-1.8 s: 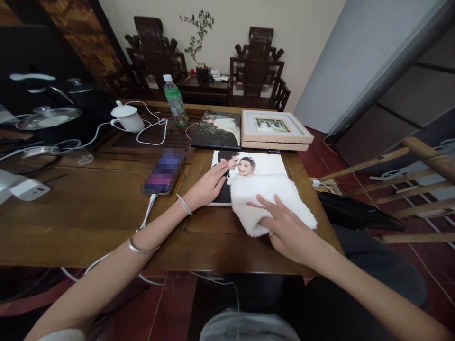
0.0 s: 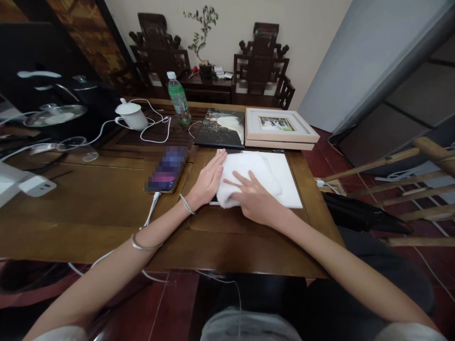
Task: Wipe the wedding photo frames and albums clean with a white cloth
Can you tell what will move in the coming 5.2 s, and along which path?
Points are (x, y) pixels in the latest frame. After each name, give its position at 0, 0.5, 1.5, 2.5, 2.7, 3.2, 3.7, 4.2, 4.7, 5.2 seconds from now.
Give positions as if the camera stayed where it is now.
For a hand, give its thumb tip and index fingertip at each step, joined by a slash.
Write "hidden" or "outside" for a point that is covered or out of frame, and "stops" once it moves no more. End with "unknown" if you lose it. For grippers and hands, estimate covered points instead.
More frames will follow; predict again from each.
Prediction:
white fluffy cloth: (247, 178) (277, 179) (288, 164) (279, 159) (282, 172) (273, 191) (263, 158) (276, 211) (255, 169) (279, 203)
left hand: (224, 167)/(230, 153) (233, 177)/(238, 164) (230, 177)/(238, 165) (230, 177)/(238, 166) (230, 177)/(237, 165) (230, 177)/(237, 166) (230, 177)/(238, 165) (230, 177)/(238, 165) (228, 170)/(235, 158) (231, 175)/(235, 162)
right hand: (246, 201)/(229, 201) (286, 201)/(264, 198) (291, 179)/(272, 173) (285, 174)/(265, 170) (288, 191)/(269, 188) (284, 215)/(260, 213) (261, 172)/(242, 167) (286, 240)/(257, 239) (248, 189)/(233, 181) (288, 230)/(260, 229)

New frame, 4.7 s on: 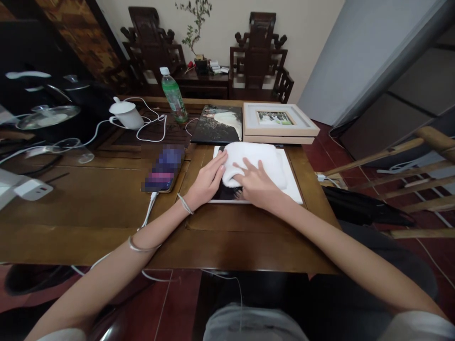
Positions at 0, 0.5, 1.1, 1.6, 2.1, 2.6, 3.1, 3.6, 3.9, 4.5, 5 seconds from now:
white fluffy cloth: (254, 165) (278, 199) (239, 150) (288, 163) (290, 188) (273, 156) (282, 199) (259, 153) (265, 175) (266, 163) (246, 180)
left hand: (226, 167)/(232, 155) (229, 172)/(233, 159) (228, 173)/(235, 166) (229, 174)/(235, 163) (229, 174)/(234, 163) (229, 174)/(236, 163) (229, 175)/(236, 163) (229, 174)/(236, 162) (229, 174)/(235, 163) (229, 172)/(234, 160) (219, 162)/(225, 147)
right hand: (246, 186)/(231, 179) (288, 227)/(259, 226) (235, 160)/(217, 156) (291, 180)/(272, 173) (300, 213)/(276, 207) (276, 172)/(257, 167) (292, 232)/(271, 231) (257, 166)/(241, 163) (268, 197)/(246, 192) (265, 178)/(246, 176) (252, 203)/(232, 205)

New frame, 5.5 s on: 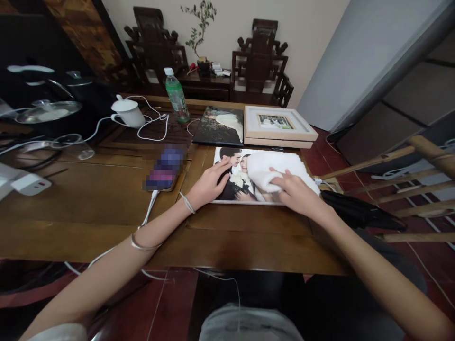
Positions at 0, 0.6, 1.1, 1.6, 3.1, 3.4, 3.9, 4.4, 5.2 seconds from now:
white fluffy cloth: (280, 172) (256, 157) (288, 191) (283, 164) (263, 198) (292, 185) (265, 178) (290, 159) (337, 190)
white wedding portrait panel with yellow stand: (253, 174) (253, 174) (253, 174) (253, 174) (253, 174) (253, 174) (254, 175) (259, 152) (269, 170)
left hand: (230, 175)/(236, 163) (231, 175)/(236, 167) (230, 175)/(237, 166) (230, 175)/(237, 165) (230, 171)/(230, 155) (232, 175)/(238, 164) (207, 159)/(212, 144) (217, 159)/(212, 145) (224, 161)/(230, 161)
right hand: (285, 192)/(263, 188) (252, 165)/(237, 162) (298, 220)/(279, 219) (290, 181)/(272, 179) (276, 226)/(251, 227) (294, 213)/(277, 211) (245, 198)/(242, 197) (282, 185)/(284, 195) (325, 189)/(342, 178)

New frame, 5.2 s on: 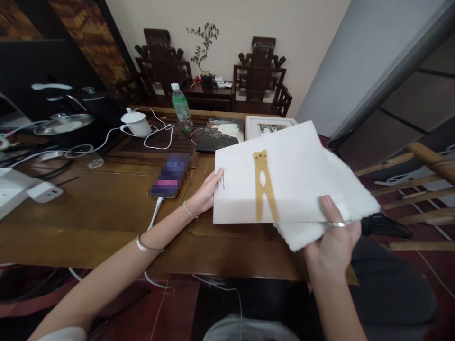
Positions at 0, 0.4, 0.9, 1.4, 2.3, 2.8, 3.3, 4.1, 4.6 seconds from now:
white fluffy cloth: (334, 197) (376, 203) (326, 204) (305, 207) (305, 208) (304, 207) (299, 198) (301, 209) (288, 171)
white wedding portrait panel with yellow stand: (269, 178) (260, 186) (255, 193) (255, 191) (259, 194) (257, 187) stops
left hand: (226, 169)/(232, 169) (222, 170)/(227, 173) (221, 175)/(225, 177) (230, 179)/(228, 178) (232, 189)/(213, 191) (237, 192)/(228, 173) (234, 186)/(233, 172) stops
right hand: (322, 196)/(339, 185) (364, 205)/(402, 200) (330, 229)/(318, 233) (306, 233)/(287, 232) (303, 229)/(288, 234) (301, 229)/(287, 232) (306, 223)/(285, 221) (307, 232)/(288, 235) (289, 186)/(270, 181)

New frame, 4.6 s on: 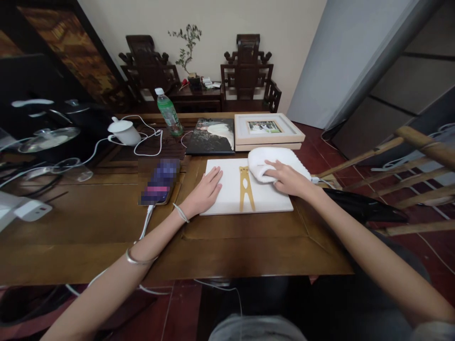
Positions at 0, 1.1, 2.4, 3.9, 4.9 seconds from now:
white fluffy cloth: (277, 166) (275, 164) (285, 194) (250, 167) (244, 167)
left hand: (222, 185)/(223, 172) (222, 184)/(225, 172) (222, 183)/(225, 171) (220, 182)/(222, 170) (215, 173)/(218, 164)
right hand: (280, 181)/(261, 178) (277, 179)/(259, 175) (290, 216)/(269, 216) (248, 182)/(231, 180) (232, 184)/(223, 180)

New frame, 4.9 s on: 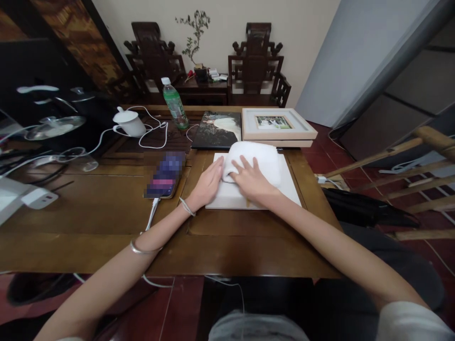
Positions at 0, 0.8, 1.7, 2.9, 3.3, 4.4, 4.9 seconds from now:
white fluffy cloth: (252, 164) (253, 163) (295, 167) (304, 197) (289, 166) (283, 162) (297, 182)
left hand: (222, 169)/(225, 159) (227, 179)/(232, 170) stops
right hand: (240, 181)/(230, 176) (240, 170)/(232, 170) (296, 180)/(277, 177) (314, 222)/(288, 220) (292, 180)/(279, 180) (290, 172)/(276, 172) (305, 202)/(285, 201)

